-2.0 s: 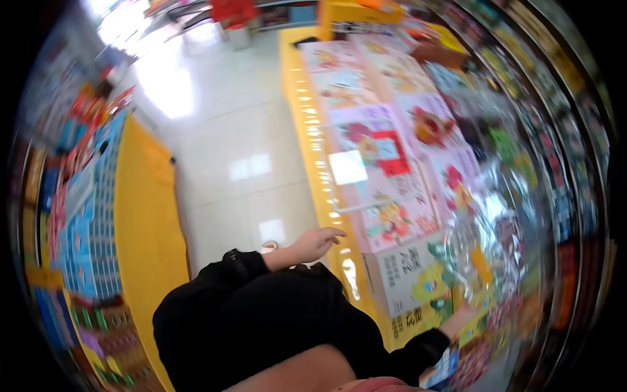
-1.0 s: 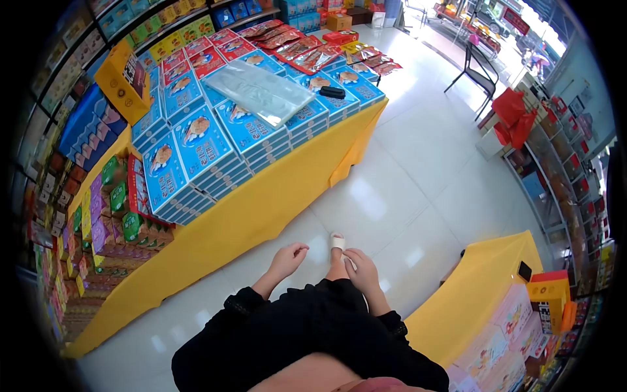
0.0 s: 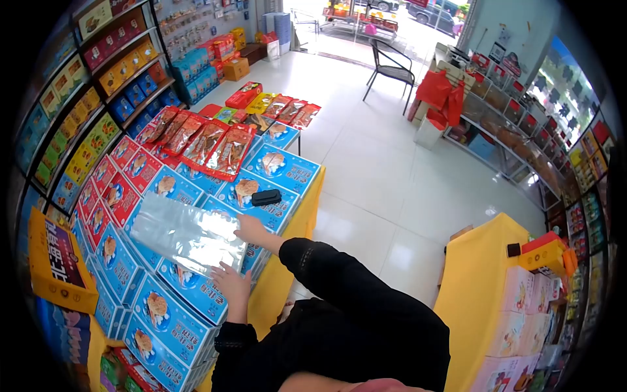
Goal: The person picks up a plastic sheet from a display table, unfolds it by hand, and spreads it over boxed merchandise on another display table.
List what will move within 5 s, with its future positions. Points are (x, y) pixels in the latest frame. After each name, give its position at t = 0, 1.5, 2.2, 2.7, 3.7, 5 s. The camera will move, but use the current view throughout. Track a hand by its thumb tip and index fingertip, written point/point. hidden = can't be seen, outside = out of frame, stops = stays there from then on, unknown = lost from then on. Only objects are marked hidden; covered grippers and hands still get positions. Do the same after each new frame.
stack of clear plastic sheets: (188, 233) (145, 262) stops
left hand: (249, 274)/(220, 263) (159, 293)/(144, 284) (155, 296)/(140, 286) stops
right hand: (234, 234)/(239, 219) (192, 315)/(169, 298) (190, 308)/(178, 304) (190, 312)/(179, 306) (184, 314)/(171, 312) (181, 302)/(175, 301)

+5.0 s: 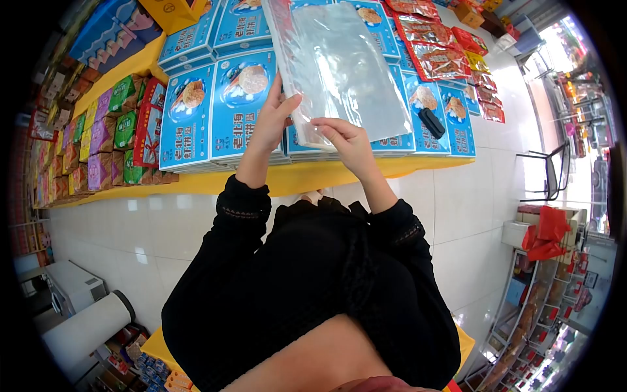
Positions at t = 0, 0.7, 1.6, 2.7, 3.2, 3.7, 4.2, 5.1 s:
stack of clear plastic sheets: (339, 73) (342, 74) (342, 74) (345, 74) (350, 70) (349, 71) (352, 71) (359, 68)
left hand: (298, 97)/(285, 72) (300, 96)/(286, 70) (300, 96)/(284, 72) (304, 98)/(319, 89) (309, 95)/(325, 84) (309, 95)/(320, 89) (311, 94)/(319, 91) (333, 88)/(334, 95)
right hand: (323, 133)/(316, 125) (332, 125)/(326, 122) (337, 121)/(327, 122) (356, 119)/(354, 111) (359, 119)/(358, 108) (349, 118)/(344, 118) (349, 119)/(346, 121) (347, 114)/(343, 109)

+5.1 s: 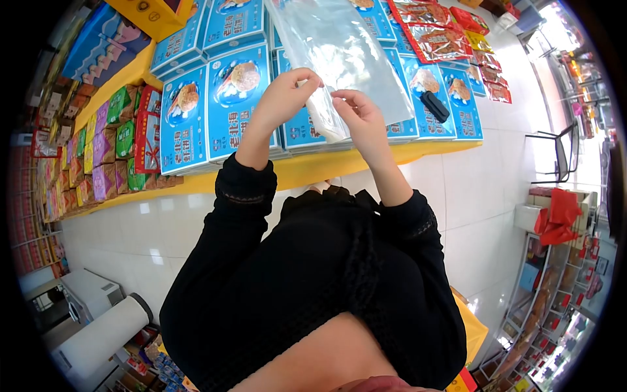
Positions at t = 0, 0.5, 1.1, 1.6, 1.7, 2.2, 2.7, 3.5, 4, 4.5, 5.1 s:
stack of clear plastic sheets: (345, 57) (342, 58) (336, 59) (329, 64) (329, 61) (323, 62) (314, 61) (271, 61) (275, 68) (313, 51) (376, 16)
single clear plastic sheet: hidden hidden hidden (419, 55) (439, 54) (465, 45) (378, 65) (378, 65) (378, 65) (394, 29) (402, 40)
left hand: (319, 81)/(321, 87) (314, 84)/(316, 88) (306, 90)/(305, 96) (284, 99)/(281, 103) (286, 97)/(283, 100) (269, 106)/(268, 110) (256, 114)/(257, 118) (232, 94)/(243, 85) (251, 108)/(250, 89) (259, 116)/(275, 88) (301, 110)/(330, 64)
right hand: (336, 106)/(332, 101) (321, 100)/(323, 88) (319, 101)/(317, 91) (480, 62)/(476, 57) (514, 66)/(510, 60) (546, 41)/(549, 35) (379, 91)/(391, 72) (279, 138)/(273, 116) (323, 149)/(358, 125) (408, 118)/(394, 108) (420, 140)/(411, 110)

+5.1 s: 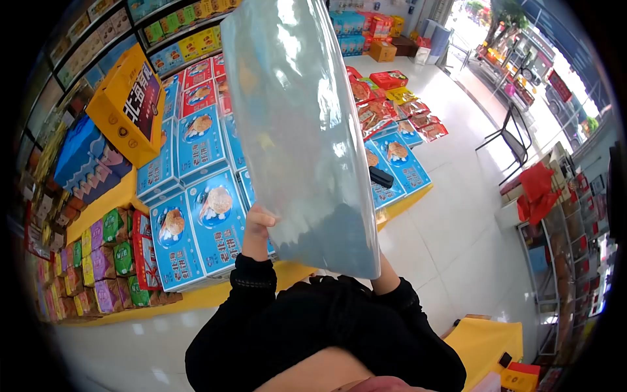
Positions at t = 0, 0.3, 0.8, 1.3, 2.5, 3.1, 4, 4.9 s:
stack of clear plastic sheets: (304, 137) (318, 132) (260, 136) (213, 262) (122, 234) (207, 245) (229, 211) outside
single clear plastic sheet: (329, 143) (333, 148) (340, 155) (317, 128) (445, 268) (431, 259) (436, 245) outside
left hand: (272, 222)/(283, 184) (288, 227)/(296, 193) (262, 124)/(289, 127) (192, 183)/(226, 207) (133, 105)/(131, 141) (150, 158)/(161, 181) (209, 166)/(204, 177) (448, 375)/(450, 372)
right hand: (360, 215)/(349, 195) (371, 232)/(353, 211) (315, 264)/(325, 229) (346, 238)/(350, 216) (520, 281)/(530, 270) (494, 262)/(502, 246) (486, 280)/(499, 266) unknown

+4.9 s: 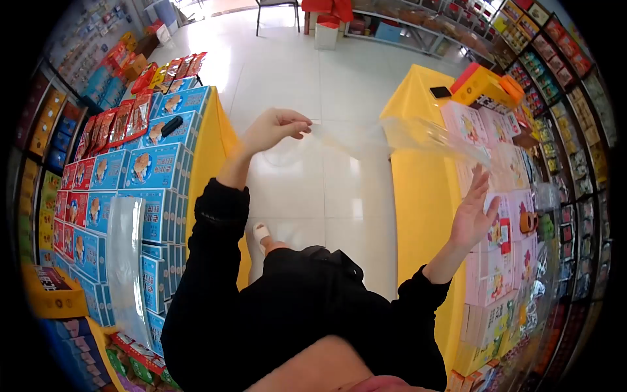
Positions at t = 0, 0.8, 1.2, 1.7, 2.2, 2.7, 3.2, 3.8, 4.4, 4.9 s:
single clear plastic sheet: (402, 145) (352, 206) (345, 185) (313, 153) (376, 177) (367, 211) (364, 214) (367, 229) (360, 228) (358, 227)
left hand: (300, 122)/(305, 121) (418, 183)/(412, 189) (348, 125)/(352, 128) (266, 28)/(271, 20) (375, 219)/(391, 197) (379, 204)/(380, 200) (378, 205)/(380, 201) (371, 210)/(369, 211) (365, 208)/(364, 205) (364, 209)/(363, 206)
right hand: (495, 196)/(486, 171) (399, 199)/(424, 164) (399, 230)/(403, 226) (366, 243)/(366, 242) (372, 212)/(375, 210) (393, 212)/(392, 209) (381, 216)/(384, 214) (376, 219)/(378, 220) (370, 214)/(372, 215) (367, 214)/(369, 215)

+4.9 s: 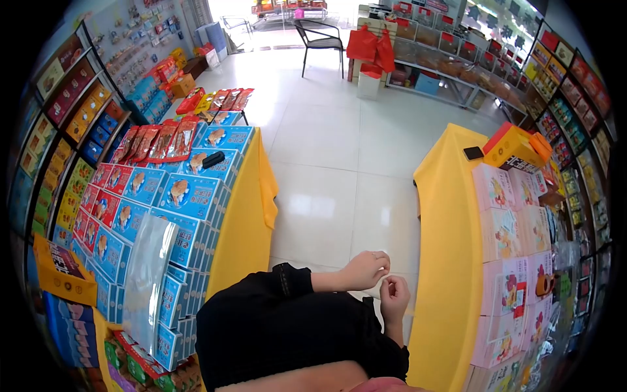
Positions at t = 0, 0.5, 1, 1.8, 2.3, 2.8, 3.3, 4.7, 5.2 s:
single clear plastic sheet: (377, 292) (388, 291) (395, 290) (395, 282) (407, 274) (419, 274) (417, 273) (406, 282) (399, 283)
left hand: (385, 277)/(385, 275) (386, 278)/(387, 275) (389, 278)/(389, 276) (386, 269)/(384, 269) (396, 273)/(393, 273) (401, 279)/(400, 278) (401, 280)/(400, 279) (393, 284)/(395, 283) (390, 281)/(392, 281)
right hand: (388, 281)/(389, 282) (389, 281)/(392, 280) (391, 282)/(393, 280) (393, 277)/(396, 273) (399, 282)/(404, 276) (409, 287)/(413, 282) (406, 286)/(411, 283) (397, 291)/(404, 290) (391, 286)/(396, 284)

